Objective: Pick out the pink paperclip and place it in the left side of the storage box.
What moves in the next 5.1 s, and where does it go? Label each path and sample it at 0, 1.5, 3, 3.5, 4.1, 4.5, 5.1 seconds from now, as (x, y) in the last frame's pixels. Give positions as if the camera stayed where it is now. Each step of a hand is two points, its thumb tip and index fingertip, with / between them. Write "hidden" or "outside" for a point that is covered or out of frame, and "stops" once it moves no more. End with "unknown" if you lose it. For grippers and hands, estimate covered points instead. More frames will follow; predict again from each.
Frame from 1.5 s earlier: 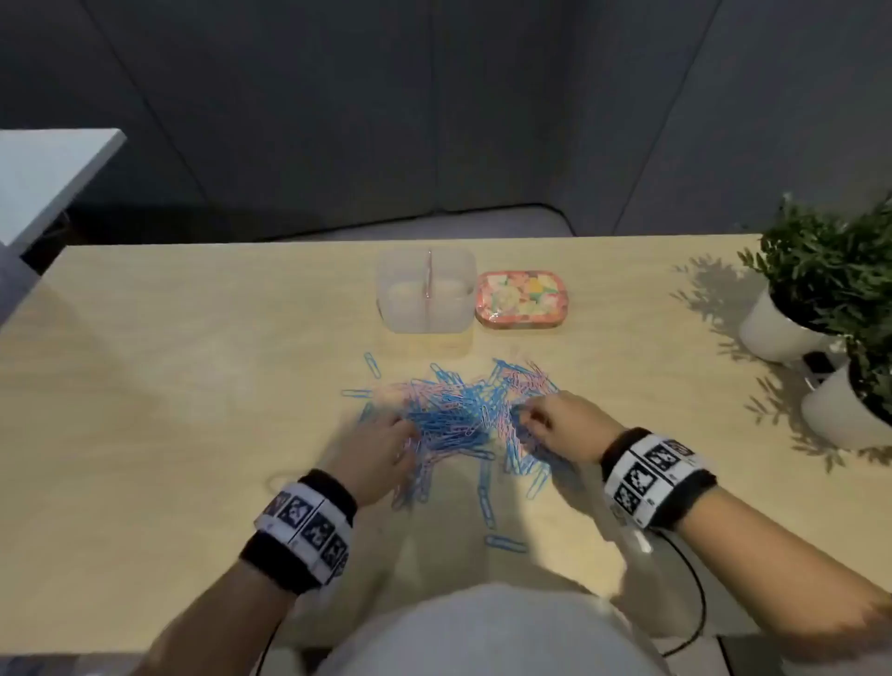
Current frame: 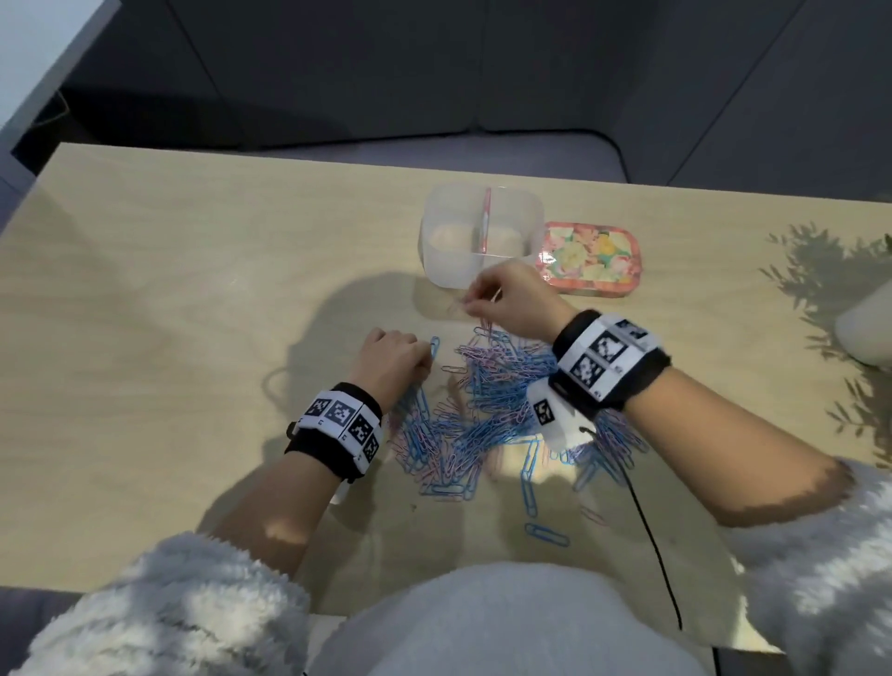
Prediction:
left hand: (423, 361)/(428, 362) (462, 363)/(454, 355) (470, 373)/(464, 359) (457, 383)/(449, 371) (426, 374)/(431, 372) (413, 366)/(416, 368) (444, 364)/(445, 361)
right hand: (463, 307)/(465, 311) (528, 338)/(518, 334) (521, 332)/(501, 339) (529, 366)/(539, 378) (486, 359)/(493, 360) (510, 332)/(511, 337) (479, 364)/(479, 358)

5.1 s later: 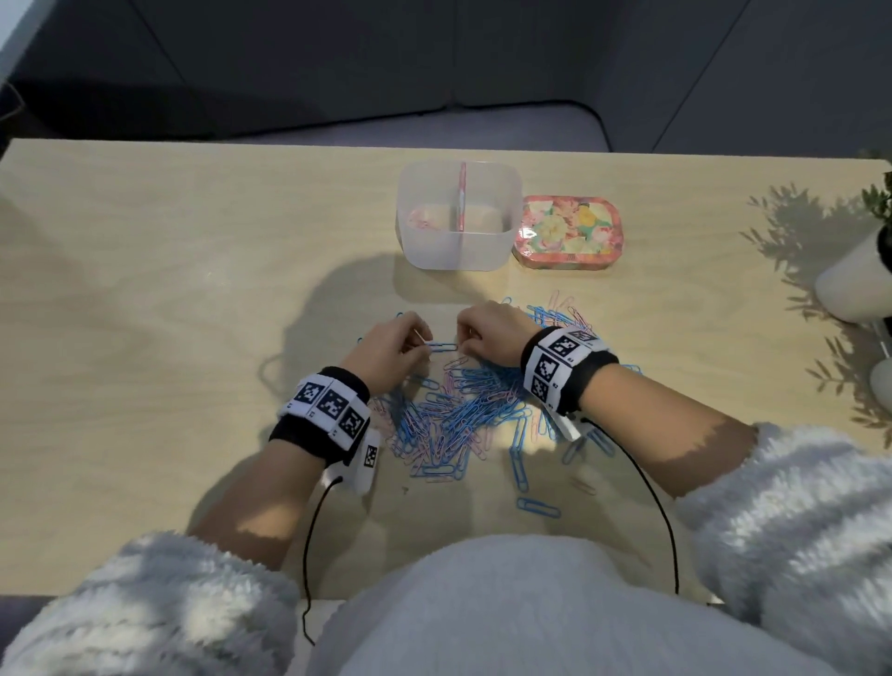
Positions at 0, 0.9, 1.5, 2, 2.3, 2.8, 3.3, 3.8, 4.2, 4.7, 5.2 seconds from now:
bunch of pink paperclips: hidden hidden (491, 322) (475, 268) (463, 230) hidden hidden hidden hidden hidden hidden
blue paperclip: hidden (363, 357) (363, 357) (363, 357) (363, 357) (363, 357) (366, 343) (326, 331) stops
left hand: (428, 346)/(429, 343) (452, 371)/(424, 373) (445, 363)/(433, 358) (429, 188)/(441, 197) (406, 195)/(425, 193) (347, 356)/(345, 359) (358, 349)/(354, 357) (366, 359)/(345, 379) (356, 380)/(340, 399) (361, 360)/(352, 365) (377, 352)/(367, 355)
right hand: (464, 344)/(463, 338) (495, 375)/(493, 381) (468, 341)/(479, 340) (489, 328)/(495, 337) (456, 228)/(459, 239) (425, 199)/(400, 185) (411, 372)/(407, 372) (377, 357)/(378, 352) (421, 352)/(416, 353) (421, 368)/(421, 366) (421, 390)/(428, 397)

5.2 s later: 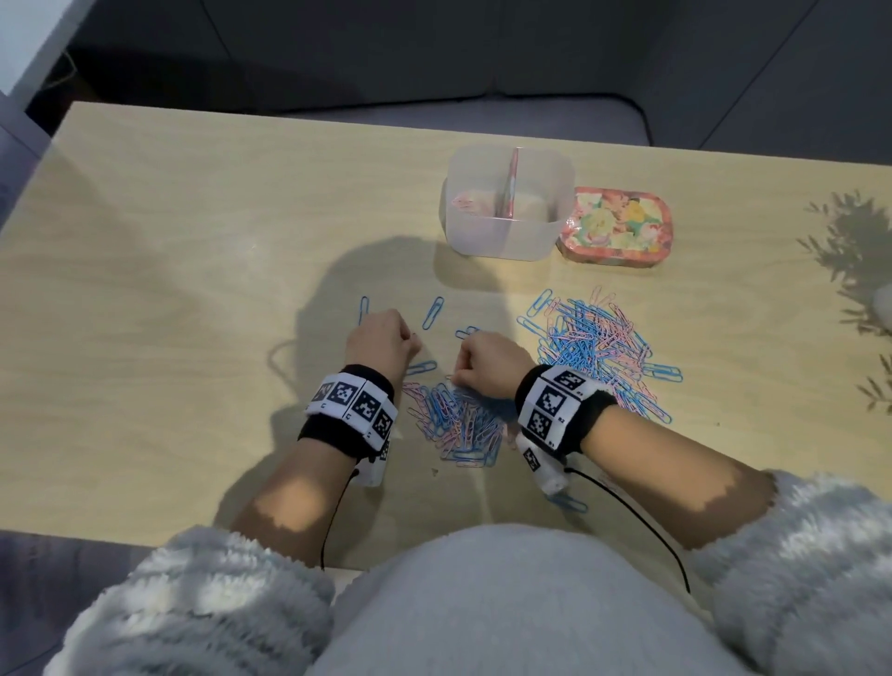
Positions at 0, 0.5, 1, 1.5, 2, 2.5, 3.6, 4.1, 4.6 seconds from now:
pile of blue and pink paperclips: (578, 351) (578, 351) (579, 372) (573, 380) (573, 380) (573, 380) (573, 380) (573, 380) (604, 380)
left hand: (415, 334)/(405, 336) (376, 336)/(391, 338) (423, 412)/(407, 380) (433, 396)/(421, 391) (414, 359)/(422, 355) (411, 365)/(415, 383) (441, 276)/(435, 276) (486, 190)/(478, 192) (568, 399)/(573, 367)
right hand: (456, 375)/(462, 383) (437, 377)/(439, 384) (466, 398)/(457, 393) (476, 411)/(466, 404) (509, 365)/(500, 360) (435, 400)/(443, 403) (495, 161)/(488, 164) (676, 285)/(666, 288) (615, 381)/(590, 362)

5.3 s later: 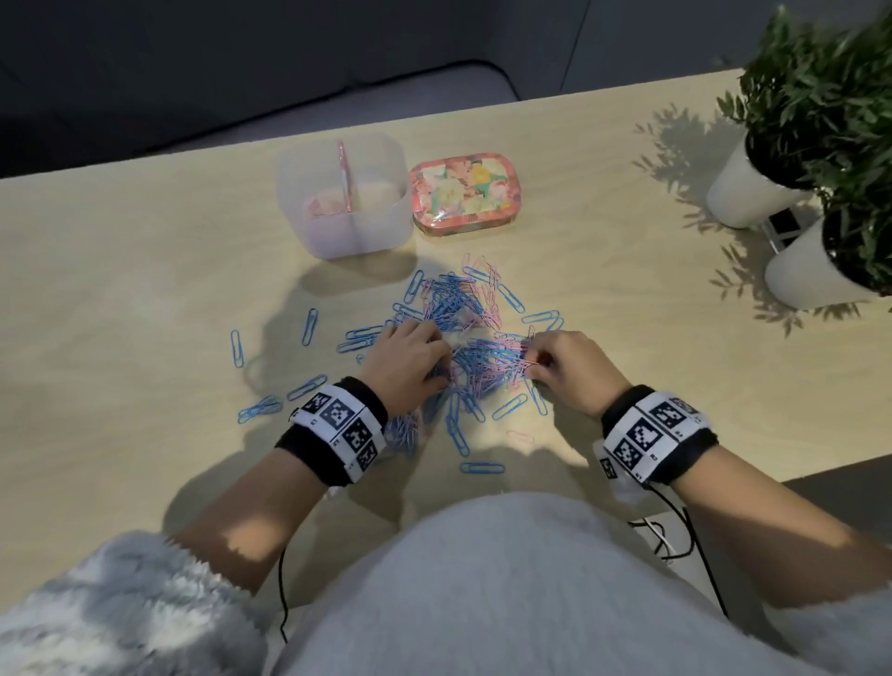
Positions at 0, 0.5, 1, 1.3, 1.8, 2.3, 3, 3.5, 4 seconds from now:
pile of blue and pink paperclips: (460, 355) (441, 366) stops
bunch of pink paperclips: hidden (567, 340) (574, 342) (593, 343) (544, 336) (584, 328) (531, 335) (514, 288) (330, 177)
left hand: (449, 375)/(445, 358) (470, 351)/(475, 337) (500, 332)/(495, 323) (487, 328)/(482, 323) (468, 305)/(467, 324) (496, 340)/(492, 338) (436, 286)/(431, 290) (316, 185)/(313, 194) (347, 335)/(360, 338)
right hand: (527, 373)/(532, 375) (572, 333)/(560, 332) (541, 350)/(567, 362) (555, 353)/(572, 364) (537, 348)/(527, 333) (565, 334)/(569, 343) (516, 353)/(524, 351) (493, 302)/(505, 308) (325, 163)/(316, 163)

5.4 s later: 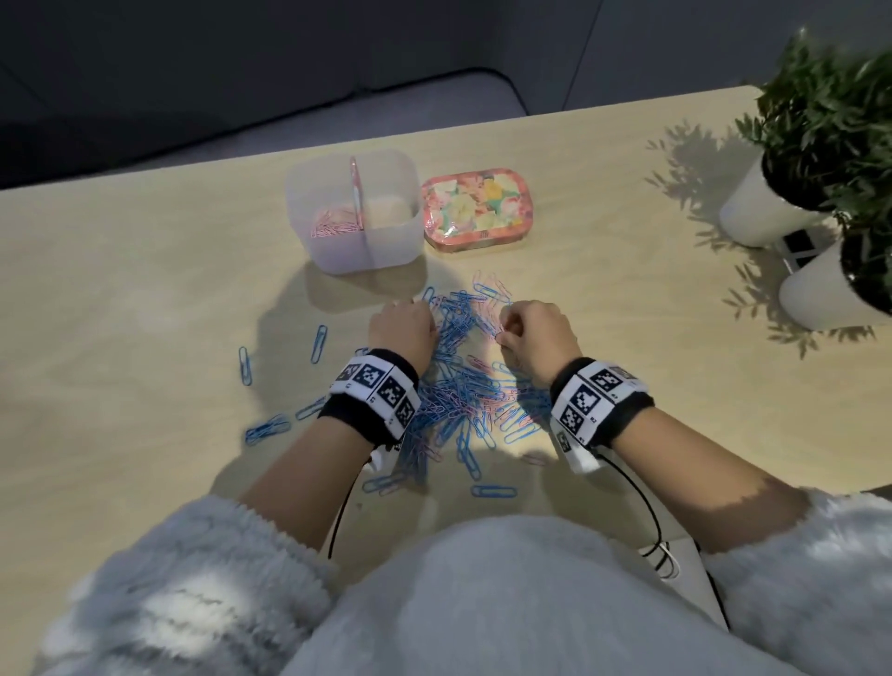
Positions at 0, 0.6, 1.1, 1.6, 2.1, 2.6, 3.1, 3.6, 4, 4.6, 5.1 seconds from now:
bunch of pink paperclips: hidden (549, 347) (547, 338) (544, 329) (554, 340) (537, 331) (522, 323) (482, 284) (536, 265) (498, 281) (513, 288)
bunch of pink paperclips: hidden hidden hidden hidden hidden (407, 314) (419, 328) hidden hidden hidden hidden
left hand: (434, 325)/(425, 323) (473, 325)/(469, 328) (483, 343)/(479, 338) (476, 325)/(476, 321) (466, 345)/(469, 341) (423, 320)/(427, 316) (427, 305)/(437, 314) (453, 316)/(436, 332) (440, 322)/(435, 321) (463, 307)/(455, 295) (427, 270)/(418, 275)
right hand: (502, 336)/(505, 336) (560, 332)/(550, 338) (531, 361)/(529, 360) (535, 328)/(542, 342) (550, 317)/(549, 324) (474, 358)/(467, 348) (524, 318)/(503, 320) (461, 296)/(469, 292) (513, 278)/(518, 289) (509, 276)/(473, 265) (513, 296)/(513, 298)

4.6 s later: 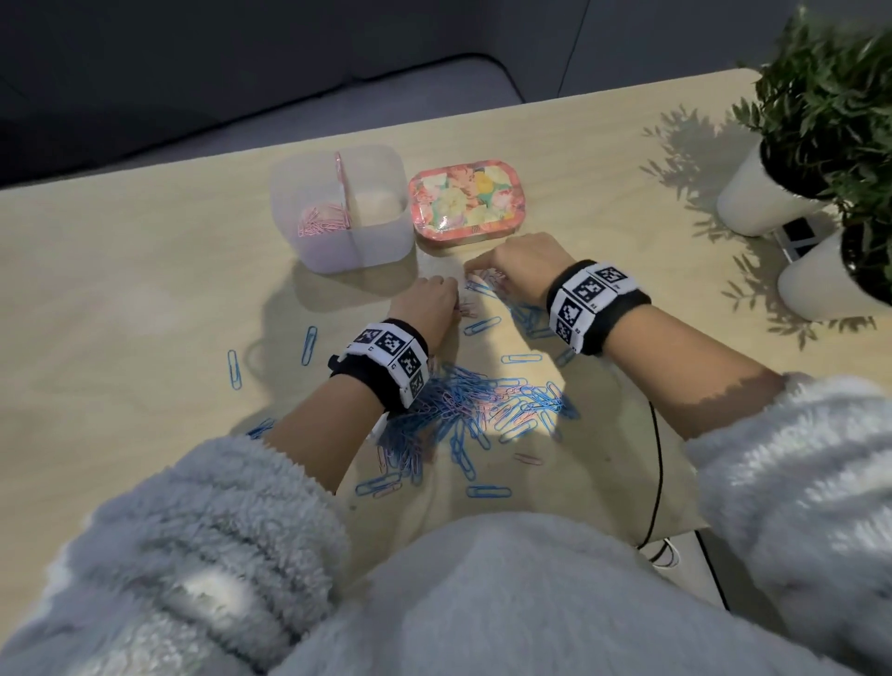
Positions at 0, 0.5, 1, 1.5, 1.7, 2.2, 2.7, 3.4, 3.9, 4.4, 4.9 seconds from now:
bunch of pink paperclips: (491, 277) (507, 284) (422, 187) (299, 213) (302, 217) hidden hidden hidden hidden hidden hidden
left hand: (456, 304)/(447, 292) (416, 269)/(408, 274) (321, 187)/(318, 199) (308, 325)/(321, 330) (348, 332)/(356, 335) (412, 367)/(416, 346) (409, 308)/(411, 308) (389, 295)/(399, 289) (406, 375)/(397, 369) (378, 333)/(373, 330) (385, 316)/(364, 328)
right hand: (502, 273)/(465, 261) (506, 292)/(507, 295) (412, 194)/(417, 204) (298, 197)/(290, 206) (309, 201)/(302, 217) (391, 255)/(389, 264) (453, 322)/(446, 306) (456, 329)/(462, 325) (417, 333)/(414, 335) (434, 330)/(428, 339) (431, 351)/(427, 348)

